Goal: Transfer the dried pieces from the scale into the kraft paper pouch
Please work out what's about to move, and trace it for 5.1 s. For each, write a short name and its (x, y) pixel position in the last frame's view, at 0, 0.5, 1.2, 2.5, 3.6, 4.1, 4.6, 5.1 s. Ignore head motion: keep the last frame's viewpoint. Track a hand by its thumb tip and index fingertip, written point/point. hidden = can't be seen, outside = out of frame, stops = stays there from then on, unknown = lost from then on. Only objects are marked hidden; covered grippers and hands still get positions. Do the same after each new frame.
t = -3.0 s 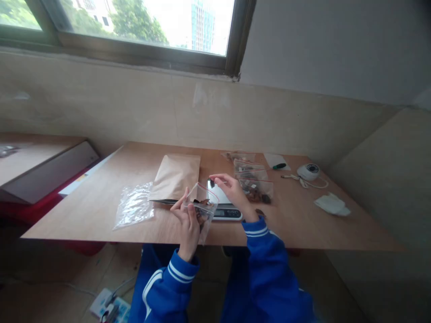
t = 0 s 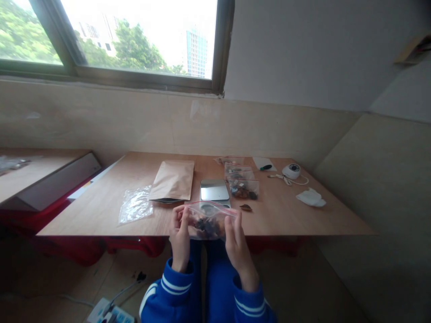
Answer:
clear zip bag of dried pieces: (206, 223) (201, 223) (212, 223) (208, 223) (210, 229) stops
left hand: (189, 209)/(191, 209) (171, 210)/(174, 212) (185, 208)/(186, 208) (188, 214)/(186, 216) (195, 217)/(194, 217) (198, 220)/(197, 220) (202, 220)/(201, 221) (205, 221)/(204, 217)
right hand: (227, 218)/(223, 210) (228, 210)/(227, 208) (243, 210)/(238, 210) (230, 213)/(228, 215) (227, 217)/(225, 218) (227, 218)/(224, 213) (225, 218)/(223, 217) (219, 217)/(216, 211)

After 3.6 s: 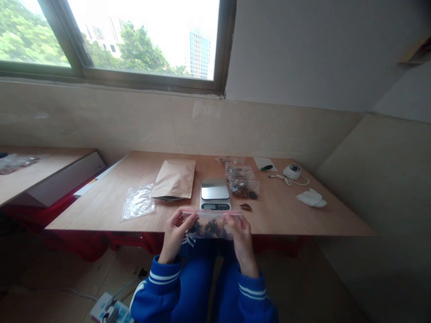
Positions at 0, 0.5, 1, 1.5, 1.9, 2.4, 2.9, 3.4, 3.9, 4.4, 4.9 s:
clear zip bag of dried pieces: (209, 225) (209, 228) (211, 229) (208, 228) (207, 229) (205, 229) (206, 222) (203, 212) (239, 189) (240, 191) (244, 190)
left hand: (195, 214)/(195, 214) (198, 216)/(197, 217) (202, 217)/(201, 218) (205, 218)/(203, 214) (205, 218)/(205, 218) (206, 220)/(206, 218) (209, 214)/(208, 214) (195, 200)/(205, 203) (189, 206)/(199, 208) (173, 212)/(181, 216) (164, 203)/(166, 193)
right hand: (226, 215)/(225, 216) (226, 215)/(224, 210) (224, 216)/(223, 215) (219, 215)/(215, 209) (218, 216)/(215, 216) (215, 215)/(210, 214) (212, 213)/(212, 214) (222, 199)/(217, 202) (253, 177)/(251, 179) (245, 191)/(251, 183) (243, 210)/(239, 208)

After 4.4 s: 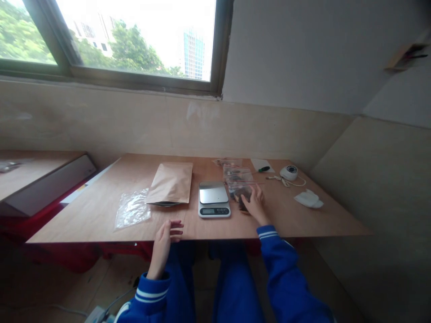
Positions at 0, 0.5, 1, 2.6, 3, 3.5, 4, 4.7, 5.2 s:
kraft paper pouch: (171, 184) (171, 184) (173, 180) (180, 186) (180, 184) (179, 181) (177, 184) (179, 185) (179, 187)
brown leaf-shaped dried piece: (244, 212) (242, 211) (218, 189) (217, 189) (217, 189) (217, 189) hidden hidden hidden
handful of dried peel pieces: hidden hidden hidden hidden (178, 191) (213, 186) (211, 195) (212, 190) (212, 190)
left hand: (172, 219)/(180, 223) (161, 210)/(163, 198) (164, 189)/(166, 187) (180, 193)/(181, 191) (178, 183)/(178, 182) (174, 181)/(173, 180) (170, 183)/(170, 182) (176, 184)/(176, 183) (181, 197)/(180, 194)
right hand: (244, 194)/(250, 186) (243, 214)/(239, 212) (219, 191)/(216, 190) unknown

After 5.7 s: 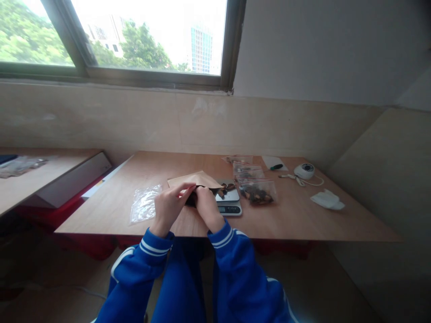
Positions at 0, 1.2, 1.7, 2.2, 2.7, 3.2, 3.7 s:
kraft paper pouch: (194, 184) (191, 185) (192, 186) (189, 185) (183, 182) stops
left hand: (191, 188)/(191, 186) (184, 185)/(183, 183) (192, 199)/(193, 196) (189, 197)/(189, 194) (176, 187)/(175, 186) (174, 192)/(173, 190) (172, 189)/(171, 187)

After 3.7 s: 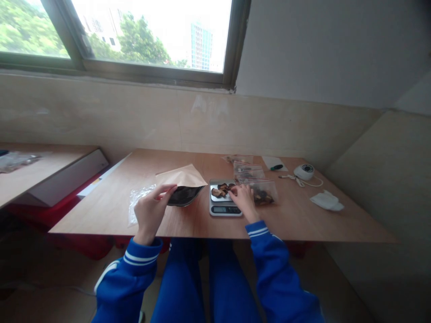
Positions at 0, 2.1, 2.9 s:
left hand: (173, 189)/(172, 187) (181, 193)/(181, 191) (178, 188)/(179, 187)
right hand: (231, 191)/(232, 191) (172, 196)/(172, 198) (214, 192)/(211, 193)

